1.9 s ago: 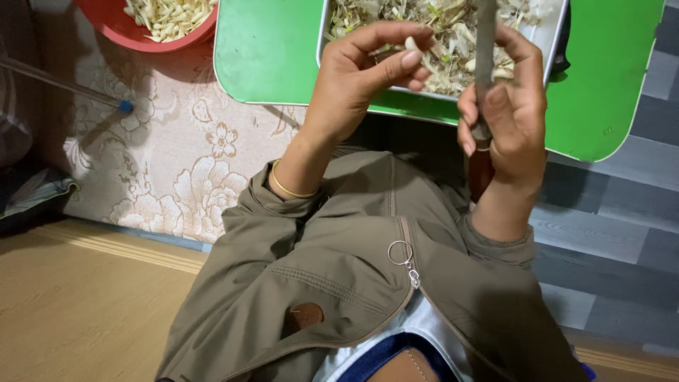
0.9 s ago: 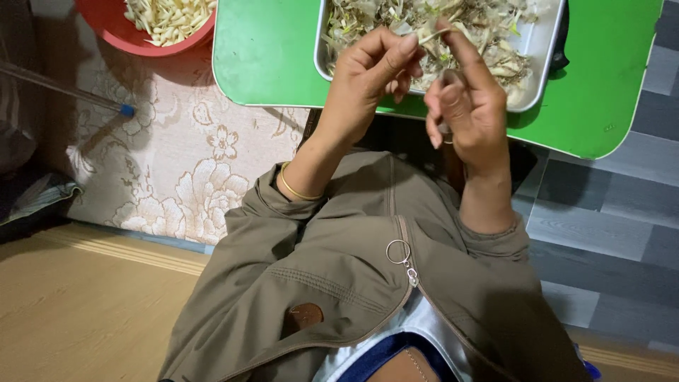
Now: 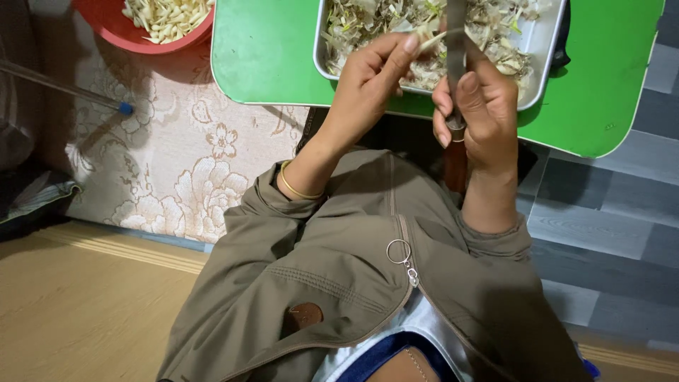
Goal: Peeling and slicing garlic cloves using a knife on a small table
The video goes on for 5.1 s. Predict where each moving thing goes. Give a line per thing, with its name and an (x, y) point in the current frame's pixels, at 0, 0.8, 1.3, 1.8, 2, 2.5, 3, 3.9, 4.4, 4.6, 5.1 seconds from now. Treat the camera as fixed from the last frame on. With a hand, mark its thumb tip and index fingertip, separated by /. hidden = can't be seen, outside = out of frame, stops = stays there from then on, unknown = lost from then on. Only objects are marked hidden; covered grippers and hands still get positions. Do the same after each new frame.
cleaver with wooden handle: (455, 83) (466, 82) (462, 82) (471, 86) (468, 84) (472, 84) (478, 86) (443, 86) (397, 104) (367, 128) (350, 106)
slender garlic clove: (430, 42) (424, 42) (421, 42) (418, 42) (420, 43) (415, 53) (422, 39) (424, 52) (341, 58) (306, 94) (318, 93)
left hand: (414, 43)/(437, 57) (417, 53)/(425, 39) (408, 61)/(436, 33) (406, 50)/(426, 25) (405, 40)/(428, 26) (403, 44)/(433, 38) (410, 49)/(426, 36) (418, 58)/(424, 55) (335, 70)/(337, 58) (306, 101)/(300, 98) (315, 103)/(309, 107)
right hand: (464, 77)/(448, 26) (467, 75)/(474, 46) (458, 85)/(473, 26) (478, 60)/(472, 62) (473, 76)/(511, 9) (482, 90)/(470, 35) (488, 99)/(486, 34) (448, 106)/(443, 42) (399, 132)/(398, 86) (370, 151)/(370, 119) (360, 117)/(368, 110)

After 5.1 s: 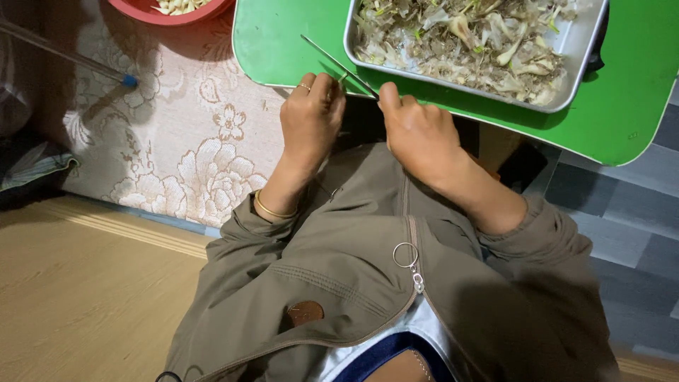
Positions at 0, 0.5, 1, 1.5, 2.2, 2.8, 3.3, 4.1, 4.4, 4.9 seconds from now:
cleaver with wooden handle: (375, 94) (362, 88) (374, 100) (500, 73) (551, 117) (609, 120) (488, 128) (652, 141) (641, 131) (536, 78)
left hand: (337, 89)/(331, 92) (339, 89)/(329, 95) (201, 13)/(194, 27) (312, 61)/(304, 48) (397, 5)/outside (463, 129)/(469, 131) (438, 211)/(452, 218) (505, 38)/(506, 42) (497, 42)/(503, 27) (468, 29)/(458, 31)
right hand: (384, 106)/(393, 100) (391, 105)/(383, 98) (385, 111)/(399, 116) (500, 65)/(502, 67) (536, 141)/(548, 92) (539, 123)/(580, 67) (445, 171)/(456, 137) (650, 178)/(598, 102) (646, 167)/(580, 105) (548, 84)/(505, 64)

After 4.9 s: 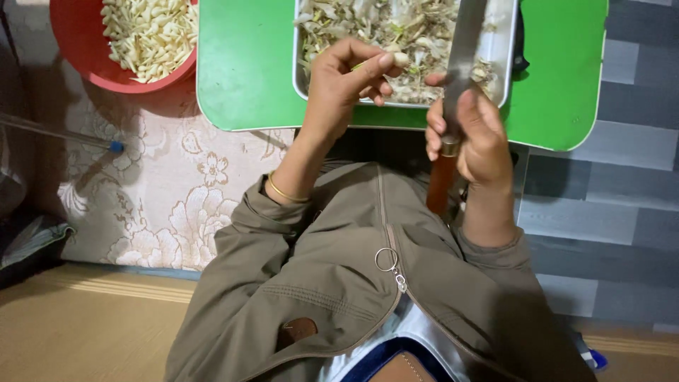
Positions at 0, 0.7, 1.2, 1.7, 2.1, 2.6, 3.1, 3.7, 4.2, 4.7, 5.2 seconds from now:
cleaver with wooden handle: (457, 90) (419, 80) (432, 80) (423, 75) (415, 86) (424, 84) (413, 85) (403, 88) (409, 89) (400, 95) (400, 95)
plump garlic clove with green sprout: (399, 59) (391, 55) (395, 55) (382, 52) (379, 61) (375, 52) (380, 59) (369, 60) (371, 56) stops
left hand: (389, 60)/(384, 62) (370, 72)/(383, 57) (368, 71)/(379, 61) (363, 74)/(374, 78) (365, 83)/(365, 95) (354, 66)/(356, 87) (357, 68)/(364, 78) (345, 65)/(345, 85) (347, 63)/(345, 84) (353, 69)/(357, 87) (353, 67)/(355, 85)
right hand: (465, 94)/(431, 82) (424, 78)/(404, 49) (444, 74)/(417, 45) (419, 85)/(417, 36) (410, 96)/(402, 48) (422, 78)/(408, 77) (418, 84)/(402, 47) (411, 104)/(412, 37) (404, 95)/(409, 38) (397, 109)/(403, 41) (397, 106)/(395, 43)

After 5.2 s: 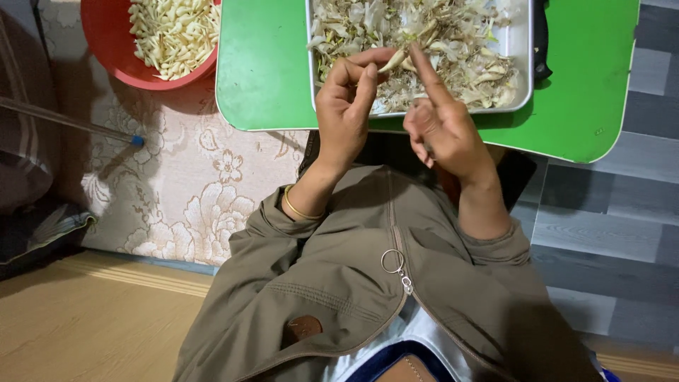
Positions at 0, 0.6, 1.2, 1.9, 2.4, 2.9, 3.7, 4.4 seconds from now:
cleaver with wooden handle: (418, 99) (401, 99) (434, 93) (418, 83) (457, 90) (428, 91) (433, 92) (409, 97)
plump garlic clove with green sprout: (394, 60) (394, 62) (391, 67) (396, 76) (404, 62) (401, 60) (406, 64) (397, 62)
left hand: (372, 70)/(373, 88) (367, 66)/(362, 86) (364, 68)/(360, 88) (384, 79)/(383, 95) (380, 76)/(385, 89) (376, 74)/(380, 91) (377, 76)/(383, 82) (369, 73)/(372, 77)
right hand: (415, 110)/(416, 46) (404, 113)/(417, 51) (439, 99)/(418, 97) (413, 96)/(422, 51) (452, 78)/(441, 68) (432, 99)/(426, 42) (441, 106)/(427, 56) (414, 118)/(431, 49)

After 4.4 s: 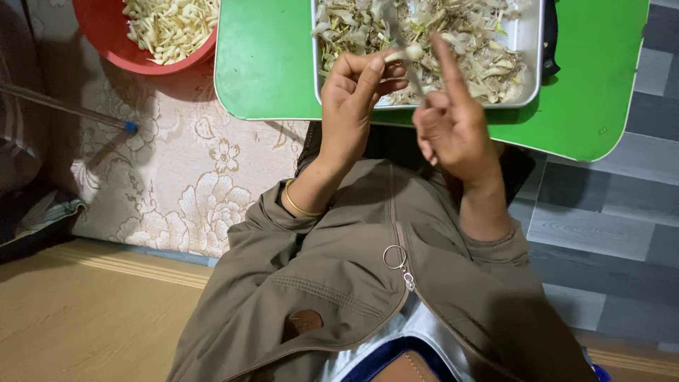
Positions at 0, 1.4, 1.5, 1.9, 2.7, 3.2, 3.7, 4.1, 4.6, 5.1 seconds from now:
cleaver with wooden handle: (418, 90) (453, 92) (434, 98) (450, 94) (443, 94) (454, 95) (445, 98) (479, 94) stops
plump garlic clove with green sprout: (407, 54) (412, 60) (414, 60) (416, 63) (417, 70) (419, 70) (415, 60) (390, 53) (404, 69) (405, 72)
left hand: (378, 64)/(380, 68) (387, 78)/(389, 74) (389, 79)/(390, 75) (386, 77)/(391, 77) (392, 85)/(394, 84) (386, 82)/(384, 81) (411, 80)/(405, 52) (390, 62)/(387, 53) (397, 81)/(402, 61) (392, 81)/(407, 72)
right hand: (424, 112)/(443, 41) (463, 102)/(435, 61) (428, 142)/(440, 42) (457, 101)/(441, 51) (456, 120)/(448, 58) (468, 109)/(430, 75) (470, 86)/(423, 86) (507, 70)/(476, 86) (482, 91)/(480, 109) (488, 98)/(463, 81)

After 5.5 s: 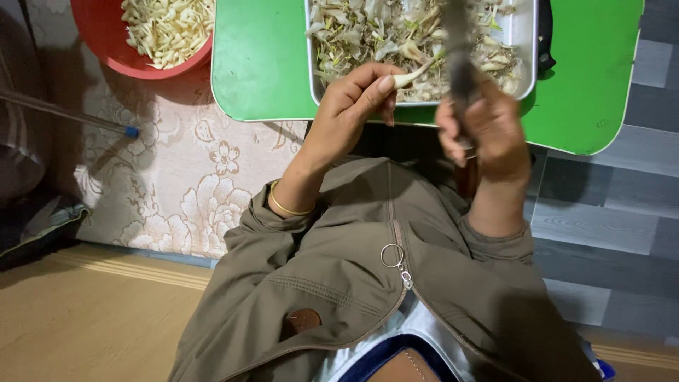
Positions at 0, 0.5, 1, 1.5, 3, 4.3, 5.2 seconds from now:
cleaver with wooden handle: (463, 90) (486, 88) (474, 76) (495, 66) (402, 98) (454, 64) (461, 53)
left hand: (390, 83)/(406, 80) (383, 73)/(403, 93) (383, 66)/(403, 89) (397, 78)/(401, 71) (394, 76)/(398, 64) (365, 92)/(372, 86) (311, 342)/(329, 347)
right hand: (472, 108)/(449, 61) (505, 89)/(479, 36) (488, 87)/(460, 33) (515, 67)/(468, 78) (398, 126)/(412, 58) (466, 61)/(456, 24) (473, 56)/(466, 22)

